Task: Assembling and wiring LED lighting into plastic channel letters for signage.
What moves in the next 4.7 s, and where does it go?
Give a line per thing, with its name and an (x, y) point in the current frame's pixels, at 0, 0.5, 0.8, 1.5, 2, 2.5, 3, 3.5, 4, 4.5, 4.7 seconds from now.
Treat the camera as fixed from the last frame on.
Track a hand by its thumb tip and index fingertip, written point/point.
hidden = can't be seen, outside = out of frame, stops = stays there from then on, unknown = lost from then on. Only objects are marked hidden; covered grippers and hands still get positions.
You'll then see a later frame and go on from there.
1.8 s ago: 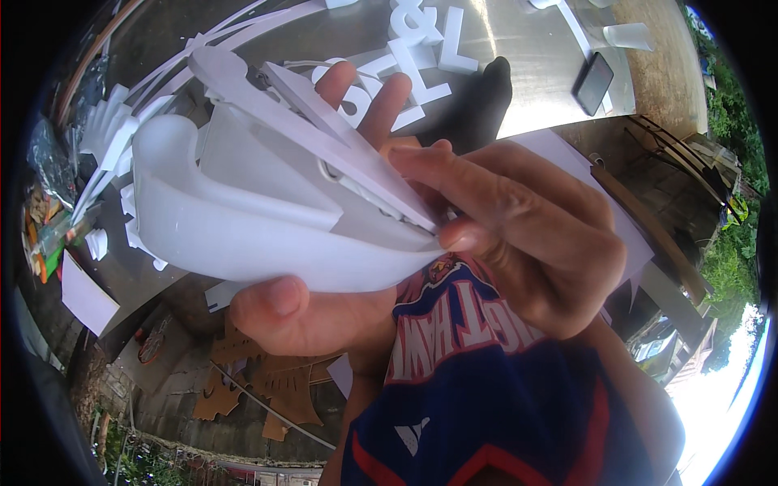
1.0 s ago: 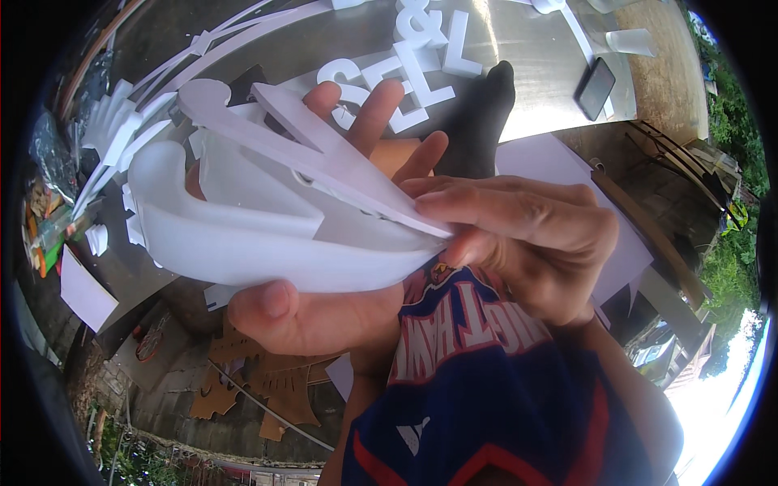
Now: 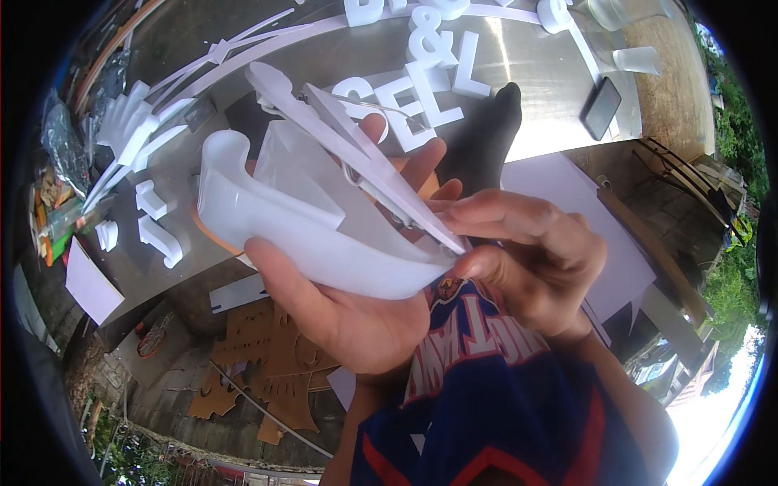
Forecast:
white plastic channel letter shell: (310, 237) (277, 261) (278, 249) (257, 230) (267, 217) (289, 256) (370, 287) (439, 275) (280, 254) (281, 295) (288, 300)
flat white letter backing plate with LEDs and wire: (355, 158) (319, 196) (324, 187) (356, 134) (361, 137) (355, 167) (417, 201) (445, 172) (299, 180) (279, 199) (286, 202)
left hand: (238, 263)/(270, 142) (230, 287)/(284, 142) (230, 287)/(296, 138) (251, 312)/(342, 132) (270, 292)/(345, 131) (391, 329)/(389, 160) (411, 312)/(403, 171) (435, 307)/(455, 144) (261, 321)/(328, 159) (300, 391)/(350, 142) (347, 416)/(358, 145)
right hand: (458, 283)/(459, 208) (451, 296)/(435, 287) (445, 334)/(432, 268) (443, 287)/(422, 242) (440, 293)/(433, 236) (470, 270)/(462, 225) (533, 349)/(435, 242) (444, 420)/(531, 191) (431, 351)/(437, 216) (388, 317)/(451, 196) (399, 306)/(459, 188)

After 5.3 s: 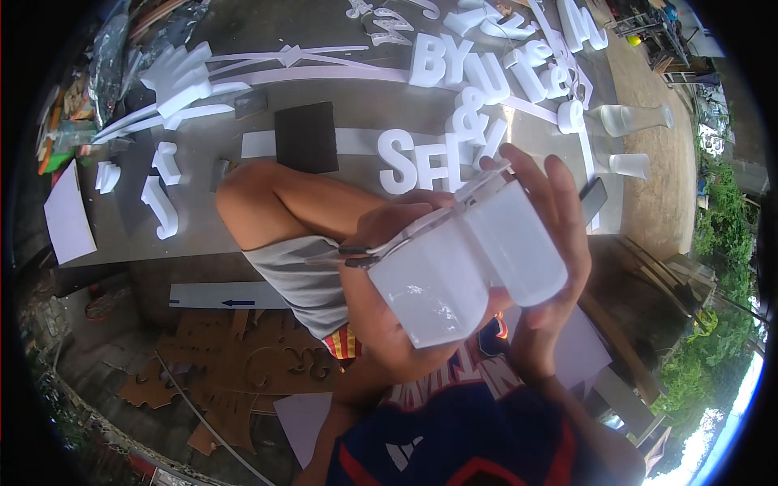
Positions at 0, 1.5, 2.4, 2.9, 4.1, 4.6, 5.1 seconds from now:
white plastic channel letter shell: (468, 267) (511, 236) (531, 265) (519, 273) (481, 276) (519, 228) (561, 240)
flat white letter backing plate with LEDs and wire: (438, 216) (486, 214) (517, 223) (509, 226) (459, 227) (511, 193) (545, 213)
left hand: (512, 305)/(424, 217) (493, 321)/(464, 232) (503, 319)/(468, 267) (495, 289)/(468, 246) (492, 279)/(435, 201) (502, 274)/(485, 198) (520, 272)/(509, 233)
right hand: (508, 334)/(517, 160) (557, 176)/(516, 152) (592, 184)/(555, 164) (643, 276)/(616, 164) (558, 291)/(485, 191) (564, 215)/(482, 177) (545, 267)/(512, 192)

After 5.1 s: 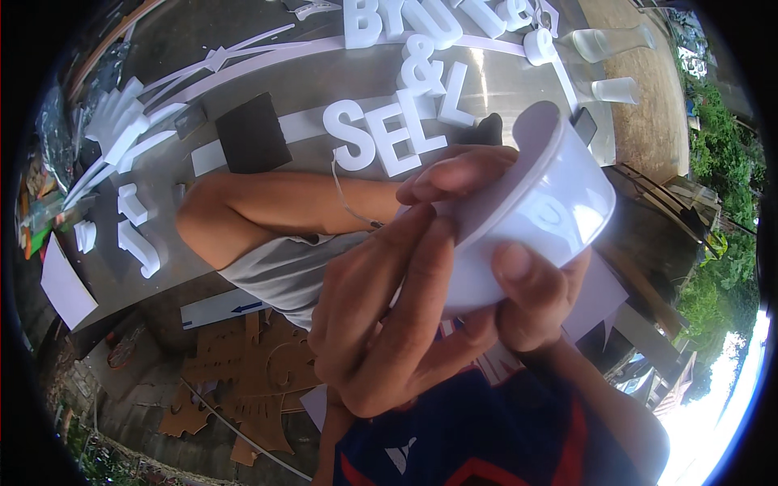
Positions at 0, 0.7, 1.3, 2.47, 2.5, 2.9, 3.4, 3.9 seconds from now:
white plastic channel letter shell: (535, 219) (527, 214) (496, 208) (469, 248) (463, 247) (477, 289) (485, 208) (314, 54)
flat white letter backing plate with LEDs and wire: (504, 182) (501, 176) (456, 187) (428, 207) (425, 209) (408, 188) hidden hidden
left hand: (484, 268)/(447, 227) (483, 276)/(426, 230) (413, 262)/(400, 209) (455, 256)/(382, 190) (452, 260)/(378, 194) (454, 291)/(409, 224) (454, 229)/(417, 158) (317, 62)/(294, 57)
right hand: (512, 266)/(452, 157) (497, 276)/(457, 184) (483, 287)/(397, 164) (468, 407)/(368, 161) (459, 413)/(362, 170) (491, 382)/(448, 208) (500, 299)/(476, 149) (485, 37)/(479, 31)

